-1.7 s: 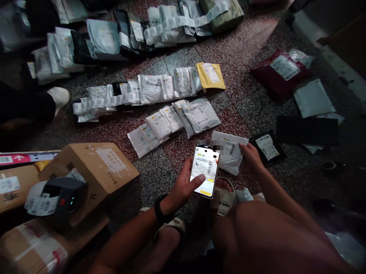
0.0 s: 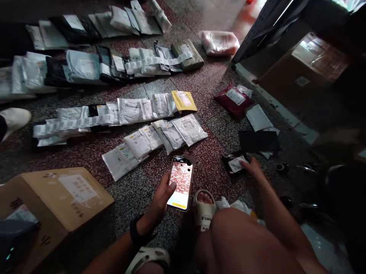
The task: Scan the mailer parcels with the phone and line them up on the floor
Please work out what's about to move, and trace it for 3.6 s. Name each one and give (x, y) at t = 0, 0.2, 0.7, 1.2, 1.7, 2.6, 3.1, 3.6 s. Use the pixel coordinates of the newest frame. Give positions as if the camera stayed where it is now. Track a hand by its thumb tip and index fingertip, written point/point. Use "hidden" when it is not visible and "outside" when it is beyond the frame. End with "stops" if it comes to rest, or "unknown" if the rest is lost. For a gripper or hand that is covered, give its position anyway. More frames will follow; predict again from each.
small black mailer with white label: (236, 164) (223, 162) (200, 159) (197, 159) (198, 158) (198, 158) hidden hidden
left hand: (176, 181)/(179, 171) (177, 182)/(181, 174) (172, 180)/(179, 173) (162, 184)/(174, 173) stops
right hand: (240, 161)/(246, 157) (229, 159)/(232, 160) (206, 157)/(204, 158) (197, 168)/(197, 170) (199, 168)/(198, 170) (198, 168)/(200, 172) unknown

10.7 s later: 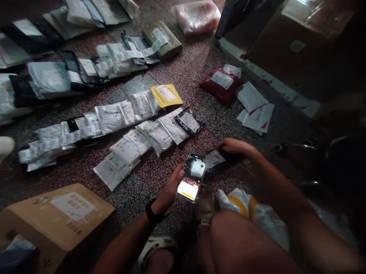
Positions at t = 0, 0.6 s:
smartphone: (192, 178) (205, 173)
long black mailer: (218, 159) (209, 153)
left hand: (184, 169)/(191, 167) (196, 169)/(202, 167)
right hand: (224, 151)/(216, 151) (216, 164)/(219, 160)

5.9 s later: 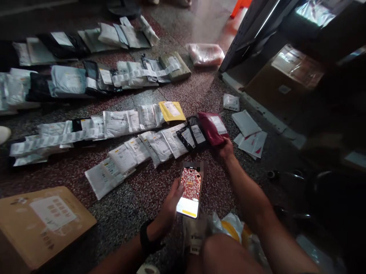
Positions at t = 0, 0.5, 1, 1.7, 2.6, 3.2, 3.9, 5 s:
white envelope with red print: (253, 144) (257, 141) (241, 151) (215, 167) (204, 173) (204, 174) (221, 176) (227, 123)
left hand: (184, 184)/(189, 180) (182, 183)/(185, 177) (179, 183)/(184, 177) (174, 185)/(184, 181) (175, 190)/(185, 186) (176, 189)/(185, 188) (178, 189)/(185, 184) (184, 185)/(186, 176)
right hand: (222, 137)/(219, 135) (254, 140)/(253, 141) unknown

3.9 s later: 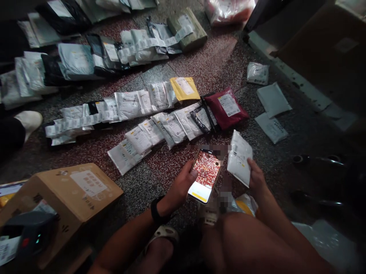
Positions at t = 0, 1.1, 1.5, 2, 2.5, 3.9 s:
smartphone: (205, 177) (204, 170) (198, 164) (200, 162) (196, 166) (204, 181)
white envelope with red print: (240, 158) (251, 100) (239, 99) stops
small white mailer: (272, 127) (272, 127) (270, 127) (270, 127) (249, 148) (216, 148)
left hand: (197, 170)/(203, 165) (202, 166)/(204, 157) (197, 159)/(198, 153) (207, 168)/(199, 152) (192, 162)/(196, 155) (193, 176)/(202, 171)
right hand: (248, 158)/(242, 156) (258, 94)/(261, 93) (252, 94)/(250, 94) (273, 135)/(282, 136) (250, 163)/(253, 159) (222, 153)/(221, 159)

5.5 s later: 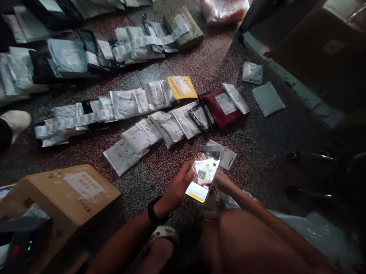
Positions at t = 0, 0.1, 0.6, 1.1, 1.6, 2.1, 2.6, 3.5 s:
smartphone: (202, 177) (203, 175) (201, 172) (200, 168) (203, 162) (199, 154) (199, 156) (212, 170)
small white mailer: (221, 155) (222, 154) (219, 156) (251, 134) (247, 93) (242, 94) stops
pale padded mailer: (268, 99) (268, 99) (268, 99) (268, 99) (268, 99) (267, 101) (245, 122) (210, 157)
left hand: (193, 170)/(201, 166) (195, 171)/(200, 166) (202, 179)/(198, 160) (200, 165)/(195, 155) (202, 156)/(199, 150) (196, 149)/(195, 145) (198, 153)/(198, 148) (203, 164)/(208, 160)
right hand: (210, 170)/(208, 168) (215, 164)/(212, 162) (221, 156)/(224, 152) (255, 138)/(256, 136) (252, 93)/(253, 91) (269, 92)/(275, 95) unknown

